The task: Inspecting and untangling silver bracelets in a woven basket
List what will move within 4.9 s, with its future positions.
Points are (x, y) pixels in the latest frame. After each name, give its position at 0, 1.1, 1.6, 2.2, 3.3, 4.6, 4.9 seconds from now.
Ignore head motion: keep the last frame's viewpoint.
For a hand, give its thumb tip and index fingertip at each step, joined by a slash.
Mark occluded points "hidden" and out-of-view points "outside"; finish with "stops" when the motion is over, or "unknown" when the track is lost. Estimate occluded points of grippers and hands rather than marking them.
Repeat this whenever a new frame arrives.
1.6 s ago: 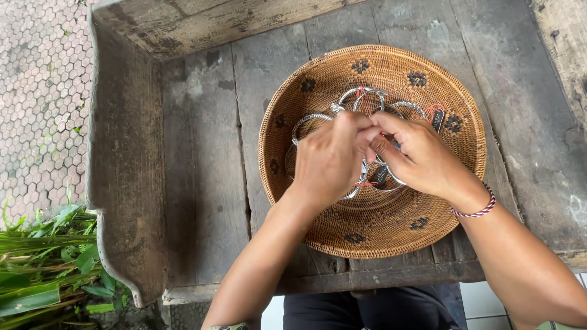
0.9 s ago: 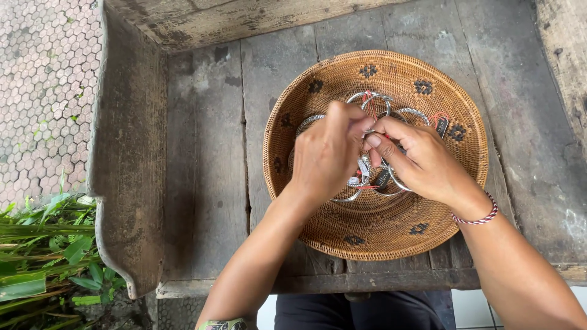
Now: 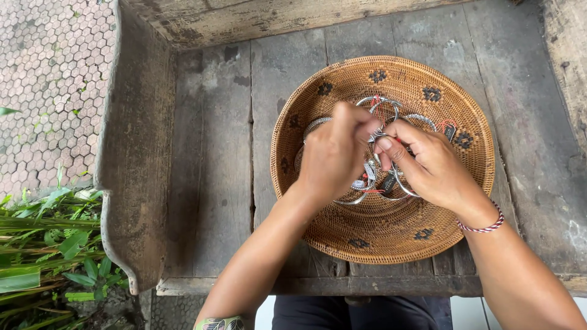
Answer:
braided silver bracelet: (377, 136) (366, 134) (370, 134) (358, 122) (356, 120) hidden (354, 118)
left hand: (374, 126)/(367, 122) (348, 107)/(343, 108) (358, 115)/(349, 114) (341, 105)/(333, 106) (334, 103)/(328, 102) (366, 120)/(358, 119) (333, 100)/(327, 99)
right hand: (385, 138)/(379, 155) (380, 145)/(375, 166) (381, 143)/(381, 160) (369, 131)/(372, 153) (367, 130)/(368, 152) (369, 124)/(362, 146) (367, 127)/(360, 147)

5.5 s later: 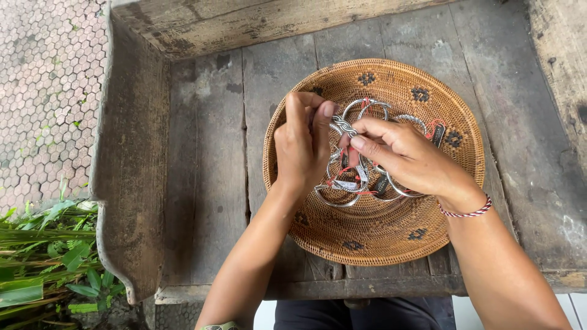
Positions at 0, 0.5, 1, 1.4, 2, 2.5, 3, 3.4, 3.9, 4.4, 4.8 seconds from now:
left hand: (325, 108)/(319, 108) (330, 112)/(325, 111) (324, 108)/(319, 107) (333, 110)/(327, 109) (317, 101)/(313, 101) (320, 106)/(316, 105) (321, 104)/(317, 103) (343, 115)/(337, 112) (336, 113)/(332, 109) (324, 107)/(338, 104) (359, 128)/(358, 126)
right hand: (353, 136)/(339, 147) (356, 135)/(348, 149) (356, 137)/(349, 151) (358, 134)/(347, 148) (348, 132)/(348, 160) (350, 136)/(343, 161) (350, 138)/(343, 161) (355, 133)/(349, 155) (355, 134)/(351, 157) (376, 127)/(351, 131) (363, 132)/(350, 141)

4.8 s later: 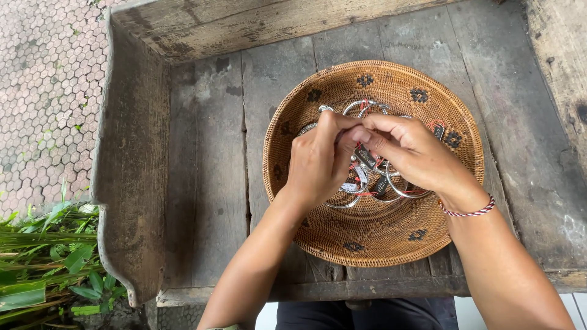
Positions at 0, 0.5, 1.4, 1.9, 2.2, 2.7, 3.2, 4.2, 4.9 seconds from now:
braided silver bracelet: (341, 131) (351, 131) (350, 132) (346, 128) (345, 126) (341, 127) (341, 126) (345, 130) (329, 132)
small purple polishing cloth: hidden hidden hidden hidden (334, 114) (331, 112) hidden hidden (305, 101)
left hand: (358, 129)/(356, 127) (341, 119)/(339, 118) (338, 116)/(335, 113) (358, 128)/(356, 128) (321, 108)/(321, 110) (318, 108)/(318, 109) (320, 106)/(318, 107) (331, 111)/(329, 112) (292, 94)/(297, 97)
right hand: (362, 133)/(349, 143) (371, 132)/(355, 144) (371, 132)/(355, 143) (371, 131)/(354, 143) (361, 130)/(356, 150) (358, 130)/(352, 146) (361, 133)/(356, 148) (360, 134)/(353, 147) (349, 143)/(342, 153)

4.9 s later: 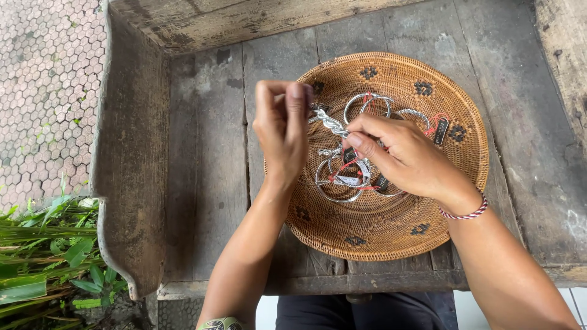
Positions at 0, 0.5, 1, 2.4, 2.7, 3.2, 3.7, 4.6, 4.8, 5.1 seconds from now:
braided silver bracelet: (332, 124) (349, 155) (349, 155) hidden hidden hidden hidden hidden hidden hidden
small purple polishing cloth: (307, 93) (308, 94) (315, 97) (336, 144) (346, 160) hidden hidden (350, 107) (348, 104) (361, 88)
wide ornate silver cuff: hidden hidden (394, 187) (413, 68) (417, 66) (418, 69) (413, 72) (405, 80) (419, 72) (397, 82)
thin silver bangle with red string: (339, 183) (339, 183) (339, 183) (342, 181) (331, 199) (338, 200) (344, 201) stops
smooth round silver bangle: (411, 169) (411, 169) (411, 169) (411, 169) (411, 169) (414, 165) (406, 133) (413, 148) stops
left hand: (294, 85)/(299, 88) (294, 92)/(296, 96) (304, 92)/(306, 96) (359, 160)/(355, 161) (363, 176)/(381, 170) (381, 181)/(375, 189) (402, 174)/(398, 181) (377, 103)/(371, 104) (381, 101)/(366, 93) (372, 92)/(371, 82)
right hand: (352, 135)/(344, 146) (363, 204)/(348, 170) (402, 203)/(405, 196) (423, 85)/(411, 93) (427, 83)/(413, 89) (424, 86)/(409, 91) (417, 90)/(403, 91) (391, 111)/(385, 80) (408, 95)/(396, 73) (403, 101)/(385, 106)

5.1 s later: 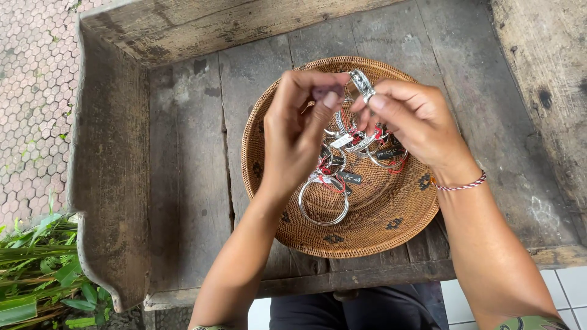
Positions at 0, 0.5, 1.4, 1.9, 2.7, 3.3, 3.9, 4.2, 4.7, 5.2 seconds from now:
small purple polishing cloth: (326, 93) hidden hidden hidden (323, 113) (320, 111) (341, 107) (341, 114) (341, 124) (341, 134)
wide ornate silver cuff: (362, 85) (354, 102) (345, 111) (349, 104) (349, 110) (361, 97) (354, 104) (352, 106) (354, 105) (350, 108)
left hand: (335, 96)/(334, 86) (340, 102)/(344, 88) (331, 105)/(333, 95) (340, 113)/(345, 105) (328, 111)/(334, 100) (326, 111)/(328, 99) (340, 117)/(342, 117) (328, 133)/(342, 134) (341, 129)/(352, 129) (353, 141)/(348, 134)
right hand: (369, 102)/(354, 109) (362, 113)/(359, 132) (353, 120)/(351, 140) (354, 119)/(356, 139) (359, 120)/(349, 129) (370, 102)/(353, 84) (359, 115)/(347, 87) (356, 122)/(352, 85) (358, 116)/(355, 87) (355, 130)/(355, 81)

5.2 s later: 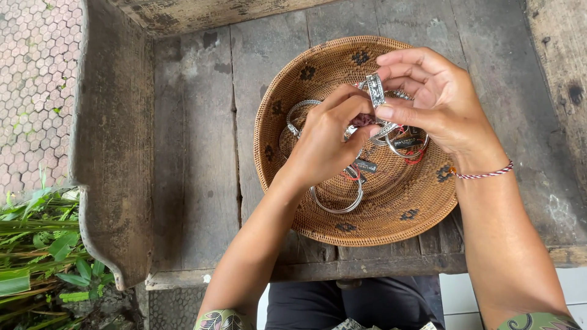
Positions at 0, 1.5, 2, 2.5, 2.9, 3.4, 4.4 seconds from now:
small purple polishing cloth: (362, 120) hidden (369, 119) (367, 120) (364, 120) (353, 83) (373, 94)
left hand: (374, 127)/(370, 120) (365, 111)/(381, 99) (380, 129)/(382, 116) (363, 113)/(377, 103) (374, 124)/(379, 120) (347, 97)/(353, 82) (357, 106)/(374, 94)
right hand: (379, 116)/(383, 63) (387, 103)/(388, 63) (386, 111)/(387, 62) (389, 109)/(386, 66) (386, 109)/(386, 64) (386, 122)/(383, 75) (389, 105)/(384, 64)

